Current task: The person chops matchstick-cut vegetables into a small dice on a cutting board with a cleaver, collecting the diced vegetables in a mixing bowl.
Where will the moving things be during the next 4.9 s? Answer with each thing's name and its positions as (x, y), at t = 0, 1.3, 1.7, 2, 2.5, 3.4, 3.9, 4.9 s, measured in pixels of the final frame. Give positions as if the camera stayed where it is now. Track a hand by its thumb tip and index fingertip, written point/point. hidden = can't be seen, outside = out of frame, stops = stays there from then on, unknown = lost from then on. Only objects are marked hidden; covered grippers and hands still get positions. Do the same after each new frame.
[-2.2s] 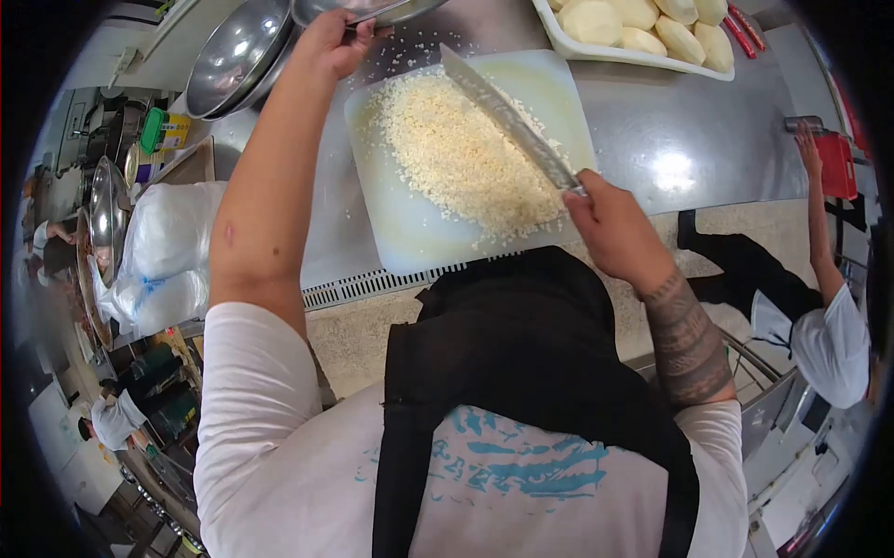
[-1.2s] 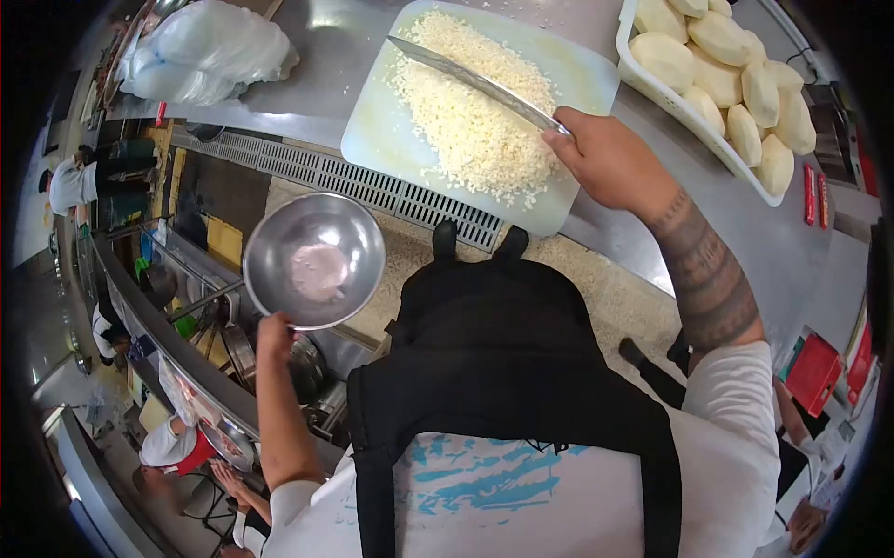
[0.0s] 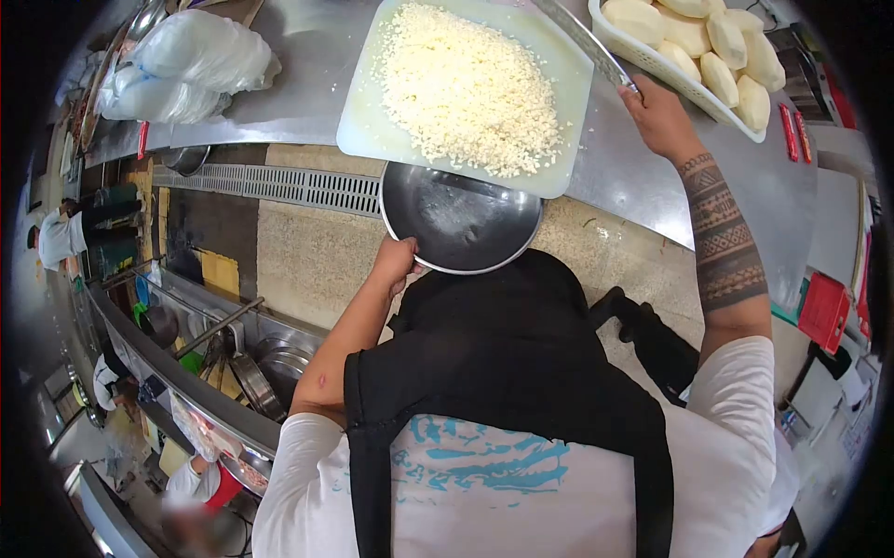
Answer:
steel mixing bowl: (461, 212) (431, 213) (433, 204) (431, 202) (415, 205) (401, 202) (404, 206) (412, 209)
cleaver with wooden handle: (587, 42) (570, 30) (500, 52) (478, 129) (439, 227) (378, 31) (436, 12) (414, 199)
pile of diced pale vegetables: (468, 89) (468, 89) (447, 83) (438, 124) (408, 152) (404, 115) (418, 131) (398, 197)
left hand: (416, 242)/(418, 237) (390, 253)/(390, 236) (390, 235)/(392, 223) (391, 227)/(393, 219) (376, 233)/(380, 224) (376, 237)/(378, 231) stops
right hand: (621, 87)/(629, 90) (583, 53)/(596, 52) (541, 95)/(556, 94) (512, 195)/(529, 198) (490, 298)/(506, 287) (438, 27)/(443, 23) (484, 26)/(486, 18) (455, 265)/(470, 255)

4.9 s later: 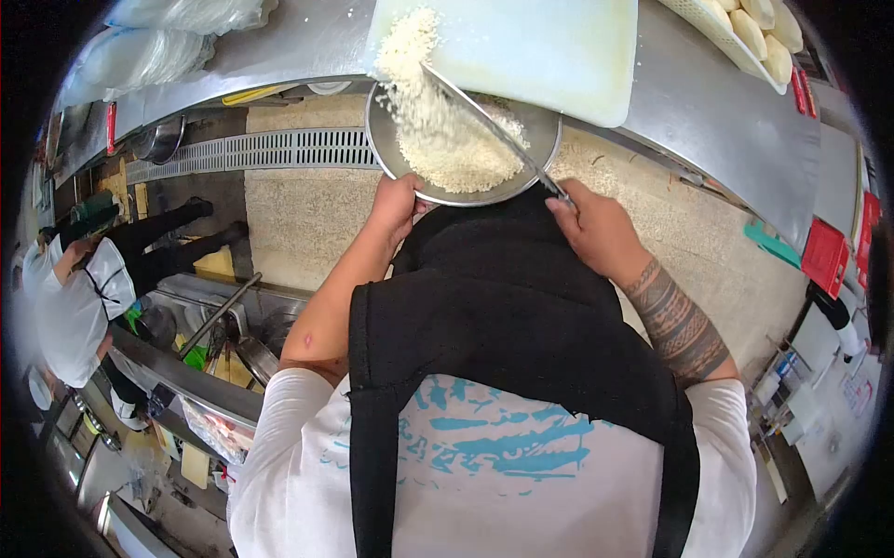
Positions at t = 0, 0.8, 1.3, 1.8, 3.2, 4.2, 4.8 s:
steel mixing bowl: (464, 144) (448, 130) (446, 130) (466, 142) (507, 157) (405, 160) outside
cleaver with wooden handle: (492, 127) outside (447, 118) (673, 7) outside outside outside
pile of diced pale vegetables: (444, 131) (443, 139) (444, 143) (459, 149) (501, 170) (407, 176) outside
left hand: (419, 180)/(421, 174) (413, 184)/(412, 175) (411, 181)/(410, 172) (422, 191)/(420, 179) (480, 220)/(474, 210) (377, 284)/(381, 283) outside
right hand: (551, 202)/(559, 191) outside/(643, 2) (545, 137)/(546, 121) (692, 56)/(697, 62) (701, 40)/(699, 35) (729, 82)/(704, 88) (740, 31)/(710, 24)

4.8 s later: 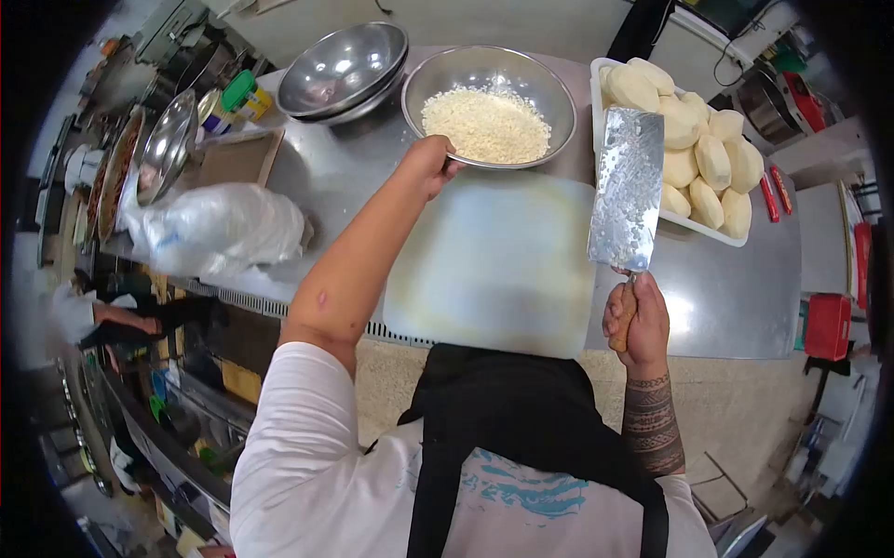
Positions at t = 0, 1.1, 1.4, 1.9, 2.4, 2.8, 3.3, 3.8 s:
cleaver with wooden handle: (627, 193) (539, 80) (539, 88) (561, 109) (577, 111) (537, 263) (509, 262) (509, 262)
left hand: (451, 147)/(454, 147) (588, 160)/(603, 116) (584, 126)/(592, 82) (548, 118)/(585, 70) (530, 94)/(550, 62) (495, 82)/(478, 46) (521, 346)/(526, 354) (573, 353)/(593, 362)
right hand: (643, 271)/(616, 273) (571, 137)/(552, 136) (576, 174)/(562, 155) (591, 148)/(601, 144) (626, 176)/(639, 176) (592, 336)/(601, 325) (613, 255)/(618, 226) (582, 416)/(577, 375)

